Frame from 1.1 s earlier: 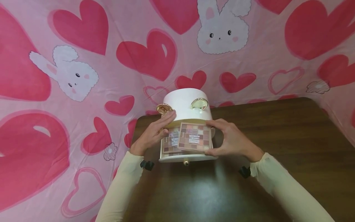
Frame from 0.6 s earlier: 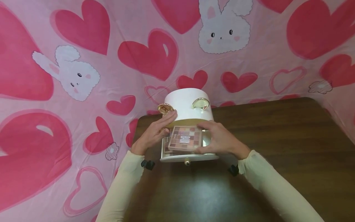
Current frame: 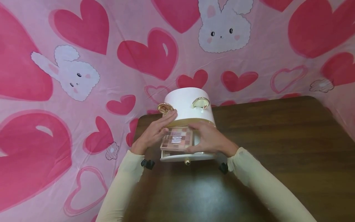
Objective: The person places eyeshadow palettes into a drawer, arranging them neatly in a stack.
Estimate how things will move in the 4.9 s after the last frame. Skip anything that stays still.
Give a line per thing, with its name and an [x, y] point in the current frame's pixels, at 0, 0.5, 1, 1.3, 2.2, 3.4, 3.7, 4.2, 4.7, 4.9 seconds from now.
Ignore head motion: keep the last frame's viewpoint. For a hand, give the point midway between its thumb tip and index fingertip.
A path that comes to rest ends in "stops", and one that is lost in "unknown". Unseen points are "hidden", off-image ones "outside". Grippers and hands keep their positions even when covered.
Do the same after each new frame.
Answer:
square eyeshadow palette: [177, 139] [176, 138] [176, 139] [176, 138] [176, 138] [176, 138] [177, 138] [176, 129] [178, 124] hidden
white organizer drawer with gold knob: [189, 154] [189, 154] [189, 154] [189, 154] [189, 154] [189, 151] [188, 150] [187, 141] [188, 131] [189, 129]
right hand: [184, 138] [183, 138] [183, 135] [187, 133] [187, 158] [184, 167] [184, 165] [182, 153] [182, 141] [184, 136]

